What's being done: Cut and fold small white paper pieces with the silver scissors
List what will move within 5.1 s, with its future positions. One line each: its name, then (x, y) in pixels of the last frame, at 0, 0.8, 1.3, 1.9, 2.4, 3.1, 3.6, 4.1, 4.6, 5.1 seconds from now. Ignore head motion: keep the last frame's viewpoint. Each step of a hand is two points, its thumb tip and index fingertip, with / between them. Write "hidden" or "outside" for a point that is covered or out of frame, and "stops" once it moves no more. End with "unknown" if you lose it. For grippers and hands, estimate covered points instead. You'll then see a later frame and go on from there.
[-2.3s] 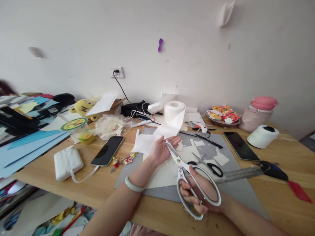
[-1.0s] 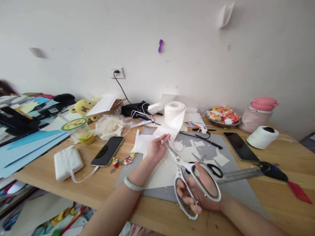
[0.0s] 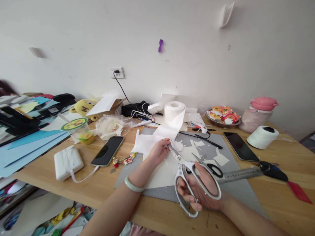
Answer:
silver scissors with white handles: (188, 170) (188, 171) (187, 172) (187, 172) (189, 169) (190, 167) (189, 165) (189, 165) (190, 164) (191, 162)
tiny white paper cutout: (167, 146) (167, 146) (164, 144) (161, 142) (161, 142) (161, 138) (160, 139) (160, 138) (159, 137) (162, 142)
left hand: (171, 142)/(170, 140) (169, 141)/(170, 139) (167, 142)/(165, 138) (157, 136)/(157, 137) (162, 140)/(160, 134) (165, 139)/(163, 131) (160, 137)/(161, 133) (165, 144)/(163, 131) (162, 136)/(163, 132) (157, 133)/(155, 141)
right hand: (193, 160)/(183, 184) (192, 161)/(183, 186) (191, 161)/(183, 186) (194, 161)/(180, 188) (195, 159)/(182, 181) (195, 181)/(176, 174) (193, 174)/(178, 171) (193, 176)/(177, 173) (193, 174)/(178, 170) (194, 174)/(182, 171)

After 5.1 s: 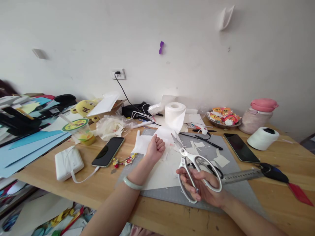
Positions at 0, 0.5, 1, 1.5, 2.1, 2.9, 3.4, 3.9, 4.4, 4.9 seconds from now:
silver scissors with white handles: (191, 163) (204, 157) (212, 153) stops
tiny white paper cutout: (163, 143) (166, 148) (183, 158) (187, 161) (197, 161) hidden hidden hidden (195, 159) (194, 159)
small white tissue square: hidden (177, 168) hidden hidden (179, 169) (185, 161) (187, 162) (189, 162) stops
left hand: (157, 134)/(155, 142) (163, 139)/(171, 139) (178, 143)/(193, 147) (183, 146)/(198, 152) (181, 185)/(179, 163) (191, 171)/(193, 156) (192, 172)/(197, 154) (192, 172)/(196, 155) (190, 166)/(195, 168) (186, 164)/(192, 169)
right hand: (195, 175)/(182, 172) (210, 165)/(211, 163) (192, 166)/(189, 153) (189, 163)/(183, 161) (193, 161)/(191, 160) (194, 164)/(191, 163) (194, 162)/(192, 165) (194, 164)/(193, 167) (193, 165)/(194, 169) (193, 166)/(193, 169)

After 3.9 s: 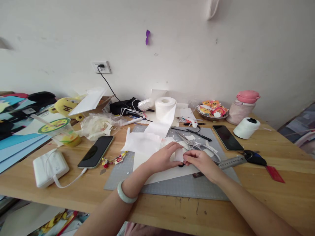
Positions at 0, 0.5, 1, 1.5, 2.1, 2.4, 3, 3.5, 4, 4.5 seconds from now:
left hand: (182, 164)/(185, 148) (180, 159)/(185, 160) (176, 158)/(182, 161) (177, 156)/(180, 157) (180, 160)/(183, 144) (179, 159)/(184, 143) (181, 161)/(187, 146) (182, 163)/(187, 149) (183, 162)/(185, 146) (186, 162)/(185, 144)
right hand: (184, 157)/(183, 159) (183, 158)/(184, 161) (183, 159)/(183, 162) (185, 155)/(185, 159) (184, 153)/(184, 154) (184, 152)/(183, 151) (184, 154)/(184, 157) (185, 155)/(185, 159) (190, 150)/(188, 148) (191, 149)/(190, 148)

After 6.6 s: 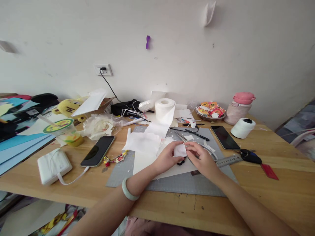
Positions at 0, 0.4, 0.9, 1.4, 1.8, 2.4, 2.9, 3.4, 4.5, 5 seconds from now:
small white tissue square: (180, 151) (180, 150) (180, 150) (179, 152) (180, 151) (180, 151) (180, 150) (180, 150) (176, 166) (176, 166)
left hand: (183, 159)/(184, 143) (183, 159)/(183, 143) (183, 158)/(183, 143) (183, 158)/(183, 143) (183, 158)/(184, 144) (183, 159)/(185, 144) (184, 158)/(183, 143) (184, 152)/(181, 153) (159, 152)/(158, 148) (160, 145)/(159, 146)
right hand: (188, 151)/(184, 145) (189, 149)/(186, 143) (188, 151)/(184, 145) (185, 156)/(181, 148) (184, 155)/(181, 147) (184, 154)/(181, 145) (185, 151)/(184, 145) (186, 151)/(184, 145) (181, 163)/(177, 157) (181, 163)/(176, 162)

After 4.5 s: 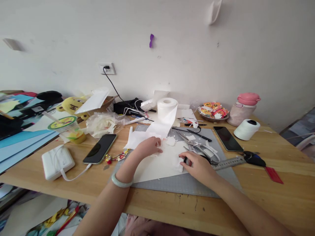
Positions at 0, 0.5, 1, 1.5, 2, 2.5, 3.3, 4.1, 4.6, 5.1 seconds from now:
tiny white paper scrap: hidden hidden hidden hidden (160, 154) (161, 145) (180, 156) stops
loose length of toilet paper: (142, 138) (143, 141) (145, 138) (146, 137) (147, 143) stops
left hand: (161, 152)/(160, 148) (161, 144)/(160, 146) (162, 137)/(161, 142) (163, 151)/(161, 152) (157, 159)/(160, 157) (164, 149)/(165, 152) (182, 156)/(180, 154) (181, 158)/(179, 153) (181, 156)/(179, 152) (182, 156)/(180, 152)
right hand: (182, 163)/(178, 158) (182, 164)/(178, 162) (183, 162)/(178, 161) (183, 162)/(179, 161) (182, 163)/(179, 162) (182, 162)/(179, 161) (184, 156)/(181, 157) (185, 156)/(183, 158) (185, 156)/(182, 156) (182, 157)/(179, 157)

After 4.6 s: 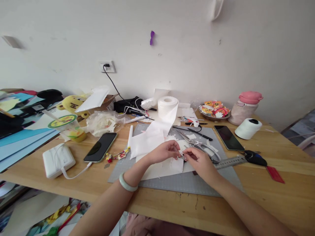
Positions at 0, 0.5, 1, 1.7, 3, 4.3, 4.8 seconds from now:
silver scissors with white handles: (195, 146) (195, 146) (195, 146) (195, 146) (195, 146) (197, 141) (188, 151)
tiny white paper scrap: (181, 153) (180, 153) (181, 152) hidden (181, 151) (166, 135) (162, 134)
left hand: (182, 154)/(179, 151) (183, 154)/(181, 151) (179, 156)/(177, 150) (157, 140)/(157, 142) (186, 149)/(185, 152) (162, 129)/(165, 134) (161, 130)/(160, 132)
right hand: (185, 155)/(183, 155) (182, 156)/(180, 156) (186, 153)/(184, 153) (189, 149)/(187, 149) (185, 152)/(185, 156) (198, 145)/(193, 153) (192, 160)/(184, 160)

